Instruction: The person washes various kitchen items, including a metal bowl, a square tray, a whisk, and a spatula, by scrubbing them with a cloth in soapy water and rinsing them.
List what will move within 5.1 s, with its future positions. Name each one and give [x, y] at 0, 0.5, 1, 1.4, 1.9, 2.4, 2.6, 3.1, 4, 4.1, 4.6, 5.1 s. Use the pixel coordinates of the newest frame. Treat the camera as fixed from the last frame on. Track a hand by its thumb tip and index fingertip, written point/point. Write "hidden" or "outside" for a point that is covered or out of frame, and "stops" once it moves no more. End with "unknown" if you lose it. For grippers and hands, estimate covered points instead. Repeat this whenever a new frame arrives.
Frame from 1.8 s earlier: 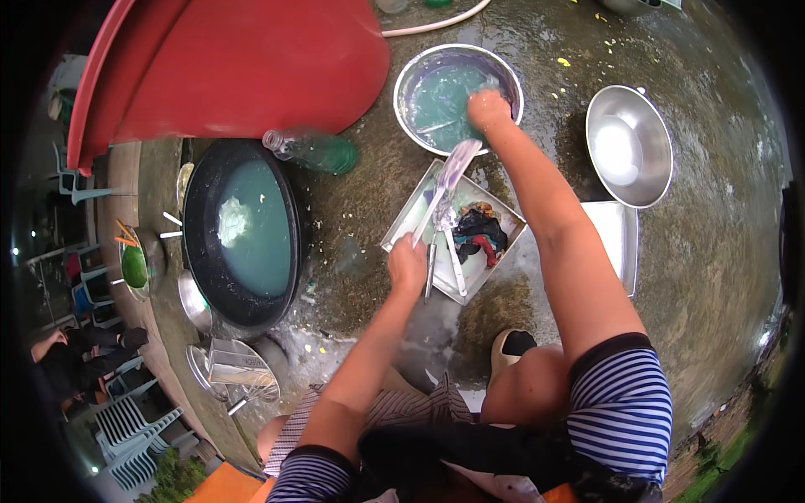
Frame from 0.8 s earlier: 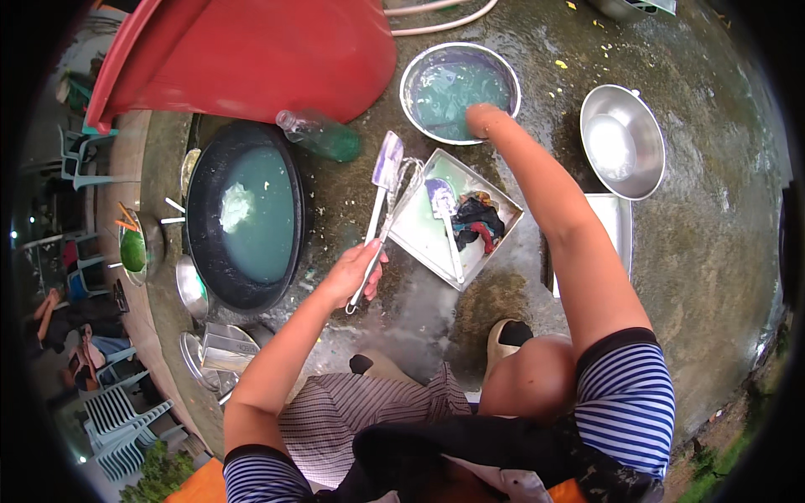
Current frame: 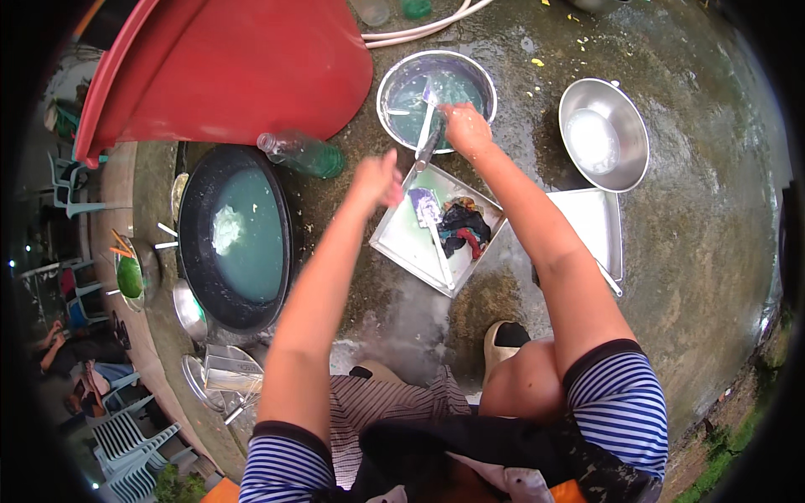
white plastic spatula: [435, 235] [423, 234] [415, 231] [376, 183] [395, 168] [372, 226] [364, 240] [401, 247] [424, 244] [429, 230] [420, 232] [412, 260]
dark multicolored cloth: [463, 229] [463, 229] [463, 229] [463, 229] [463, 229] [463, 229] [463, 229] [444, 229] [422, 215] [425, 202] [426, 206] [411, 233]
left hand: [395, 152]/[397, 178] [426, 239]/[416, 246] [421, 227]/[424, 230] [375, 171]/[388, 175] [395, 163]/[407, 170] [375, 229]/[384, 236] [370, 246]/[377, 249] [405, 249]/[412, 251] [426, 247]/[430, 247] [428, 247]/[428, 243] [414, 252]/[408, 253] [414, 255]/[426, 256]
right hand: [446, 117]/[443, 108] [449, 165]/[449, 152] [462, 154]/[461, 150] [376, 146]/[367, 139] [400, 92]/[389, 104] [448, 116]/[452, 111] [452, 120]/[456, 119] [454, 239]/[451, 230] [425, 233]/[415, 217] [429, 212]/[422, 197] [433, 206]/[424, 193] [417, 241]/[409, 224]

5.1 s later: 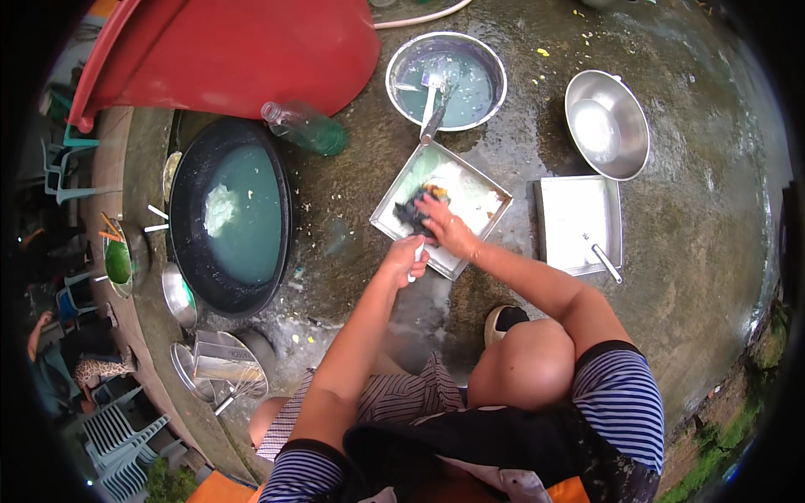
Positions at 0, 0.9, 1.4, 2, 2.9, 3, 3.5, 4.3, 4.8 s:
white plastic spatula: [423, 239] [435, 224] [430, 207] [426, 204] [364, 191] [369, 195] [583, 230] [598, 242] [598, 242]
spatula with cream head: [430, 102] [430, 102] [430, 102] [430, 102] [430, 102] [430, 102] [430, 102] [396, 96] [423, 225]
dark multicolored cloth: [421, 211] [434, 186] [423, 218] [423, 216] [429, 228] [443, 230] [446, 230] [445, 230] [443, 187]
left hand: [423, 235]/[434, 237] [436, 234]/[447, 244] [426, 236]/[434, 243] [425, 225]/[432, 232] [329, 168]/[335, 159] [336, 168]/[341, 156] [369, 138]/[378, 133] [378, 144]/[388, 152] [402, 248]/[406, 262]
right hand: [426, 221]/[418, 204] [446, 190]/[434, 179] [430, 230]/[423, 220] [423, 229]/[420, 217] [434, 247]/[427, 242] [437, 242]/[428, 228] [598, 240]/[597, 226] [448, 235]/[432, 223] [451, 186]/[452, 170]

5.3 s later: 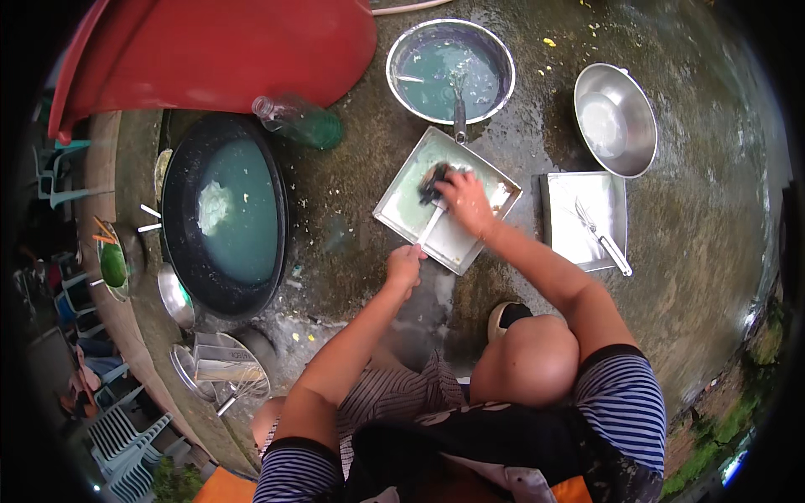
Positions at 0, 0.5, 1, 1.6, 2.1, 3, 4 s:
dark multicolored cloth: [438, 185] [433, 211] [433, 220] [448, 186] [449, 209] [419, 234] [445, 225]
left hand: [417, 243]/[422, 255] [418, 241]/[421, 255] [414, 237]/[420, 253] [401, 239]/[398, 246] [416, 245]/[414, 257] [412, 241]/[416, 253] [427, 242]/[436, 241]
right hand: [450, 198]/[438, 185] [443, 221]/[431, 210] [442, 222]/[425, 205] [463, 183]/[447, 165] [455, 206]/[447, 195] [431, 252]/[416, 231] [432, 216]/[424, 208]

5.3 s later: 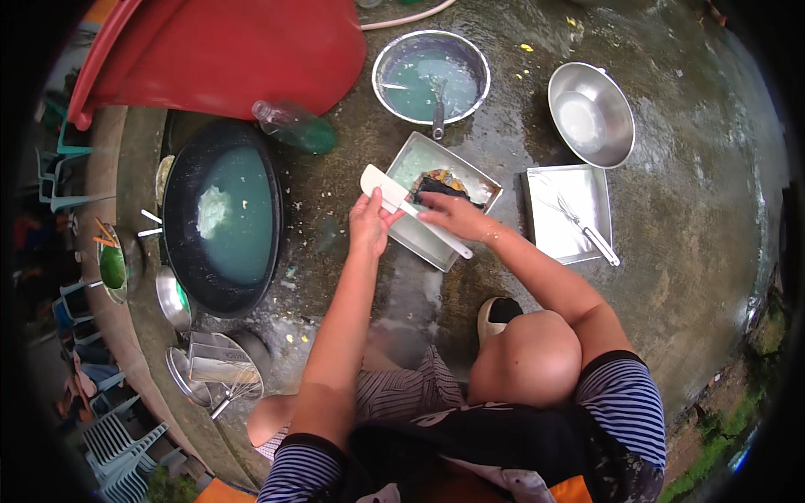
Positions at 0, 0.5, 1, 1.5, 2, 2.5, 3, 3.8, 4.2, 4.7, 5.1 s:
spatula with cream head: [413, 210] [433, 208] [484, 217] [601, 210] stops
metal whisk: [439, 104] [439, 104] [439, 104] [439, 104] [439, 104] [439, 104] [439, 104] [439, 104] [439, 104] [439, 104] [414, 82]
dark multicolored cloth: [443, 191] [443, 191] [443, 191] [443, 191] [402, 172] [412, 162] [413, 159] [444, 177] [412, 201] [446, 197] [445, 205]
square metal tray: [433, 200] [433, 200] [433, 200] [438, 200] [441, 195] [449, 191] [453, 191] [442, 191] stops
left hand: [381, 190]/[384, 184] [430, 198]/[428, 187] [428, 177]/[435, 179] [400, 205]/[393, 179] [372, 219]/[376, 201] [384, 223]/[386, 192] [387, 221]/[390, 191] [384, 220]/[383, 206] [387, 226]/[382, 215] [422, 135]/[421, 144] [408, 117]/[399, 127]
right hand: [426, 214]/[423, 196] [429, 215]/[426, 221] [494, 229]/[493, 246] [505, 220]/[491, 202] [405, 175]/[411, 153] [413, 178]/[414, 152] [413, 159]/[417, 139] [448, 196]/[437, 191] [423, 218]/[410, 213] [441, 217]/[425, 211] [451, 216]/[441, 213]

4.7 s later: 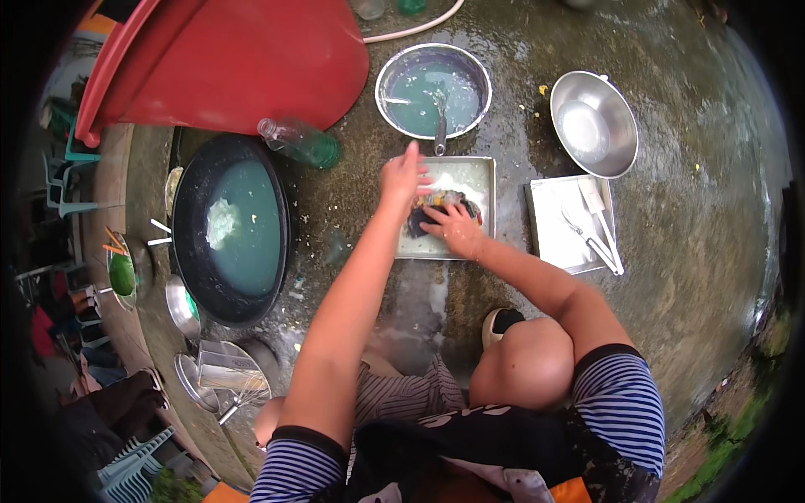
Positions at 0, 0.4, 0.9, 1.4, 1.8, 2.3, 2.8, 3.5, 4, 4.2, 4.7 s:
metal whisk: [441, 119] [402, 98] [396, 197] [421, 234] [426, 231] [441, 244] [441, 253] [407, 239] [416, 233] [419, 231] [428, 228]
dark multicolored cloth: [440, 211] [438, 220] [471, 206] [419, 217] [420, 207] [442, 184] [427, 203] [446, 171] [446, 192] [429, 203] [438, 216]
left hand: [414, 150]/[414, 159] [399, 132]/[391, 142] [382, 239]/[374, 248] [417, 255]/[415, 274] [423, 247]/[418, 259] [427, 268]/[438, 289] [429, 260]/[433, 287] [397, 256]/[404, 280] unknown
right hand: [438, 230]/[421, 224] [447, 229]/[437, 225] [463, 201]/[460, 188] [431, 222]/[421, 218] [425, 217]/[419, 207] [442, 177]/[444, 171] [433, 211]/[434, 199] [458, 176]/[451, 162] [448, 193]/[447, 188] [434, 216]/[434, 210] [439, 212]/[438, 208]

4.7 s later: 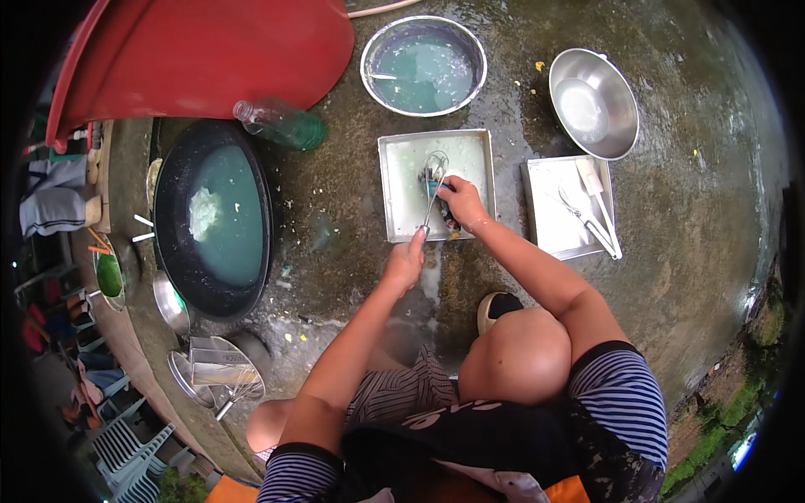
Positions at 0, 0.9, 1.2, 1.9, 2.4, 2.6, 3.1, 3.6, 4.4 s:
metal whisk: [429, 209] [421, 217] [445, 220] [403, 206] [404, 204] [416, 209] [427, 213] [425, 210] [415, 222]
dark multicolored cloth: [439, 196] [421, 171] [445, 163] [450, 158] [445, 172] [442, 165] [466, 177] [446, 196] [418, 175]
left hand: [418, 229]/[418, 260] [409, 218]/[422, 243] [427, 239]/[433, 270] [389, 224]/[395, 240] [381, 223]/[391, 247] [394, 227]/[402, 254] [401, 238]/[406, 266] [414, 234]/[412, 254] [414, 248]/[402, 259]
right hand: [439, 192]/[438, 187] [427, 188]/[426, 165] [447, 156]/[445, 151] [455, 166]/[461, 148] [456, 176]/[450, 158] [457, 166]/[445, 154] [455, 170]/[459, 161] [442, 183]/[449, 179] [429, 177]/[428, 158]

